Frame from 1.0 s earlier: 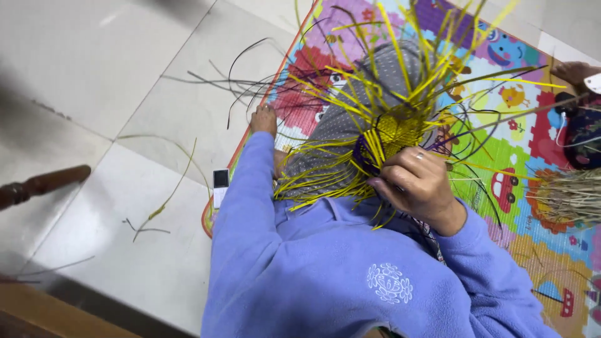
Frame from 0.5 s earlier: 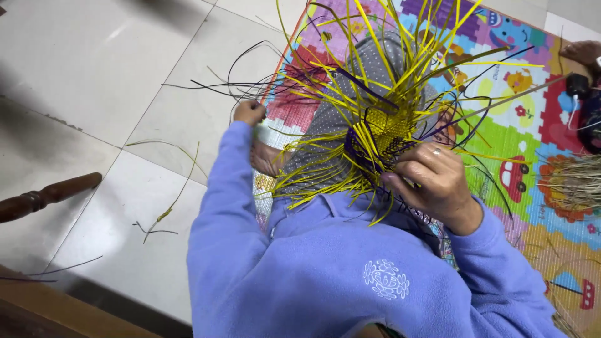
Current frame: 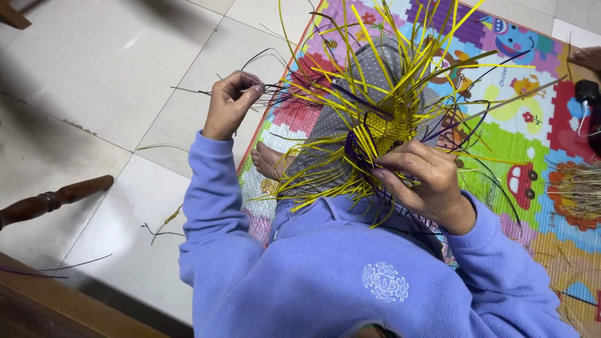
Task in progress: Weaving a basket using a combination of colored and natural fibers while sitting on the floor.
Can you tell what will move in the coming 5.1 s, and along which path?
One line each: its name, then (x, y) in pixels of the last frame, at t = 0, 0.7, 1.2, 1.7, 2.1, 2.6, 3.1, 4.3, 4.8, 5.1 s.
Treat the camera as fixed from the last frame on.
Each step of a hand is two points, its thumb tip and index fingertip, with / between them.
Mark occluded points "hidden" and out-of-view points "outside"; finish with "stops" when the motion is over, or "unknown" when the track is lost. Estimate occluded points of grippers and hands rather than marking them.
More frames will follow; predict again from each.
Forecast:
thin purple fiber strand: (269, 87) (381, 139) (434, 123) (263, 107) hidden hidden hidden hidden hidden hidden
thin purple fiber strand: hidden hidden hidden hidden hidden hidden (247, 55) (310, 131) (394, 134) (406, 137)
left hand: (261, 90)/(259, 88) (347, 147)/(353, 137) (292, 146)/(294, 143) (241, 116)/(246, 112) (275, 124)/(276, 121) (270, 133)/(267, 130) (255, 88)/(260, 76) (206, 97)/(150, 77) (222, 102)/(166, 79) (244, 107)/(196, 76)
right hand: (378, 167)/(377, 163) (371, 143)/(369, 138) (507, 114)/(520, 117) (507, 121)/(521, 120) (458, 133)/(468, 133) (445, 143)/(448, 139) (438, 184)/(439, 181) (489, 192)/(486, 182) unknown

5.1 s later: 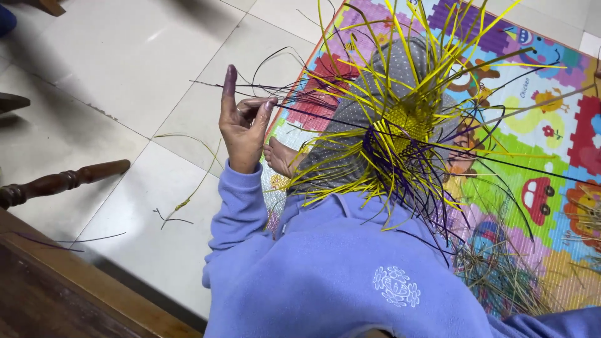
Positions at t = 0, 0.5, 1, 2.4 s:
thin purple fiber strand: (432, 144) (386, 149) (377, 157) (364, 129)
left hand: (270, 102)/(228, 68) (328, 132)/(297, 92) (306, 130)/(285, 104) (264, 134)/(255, 124)

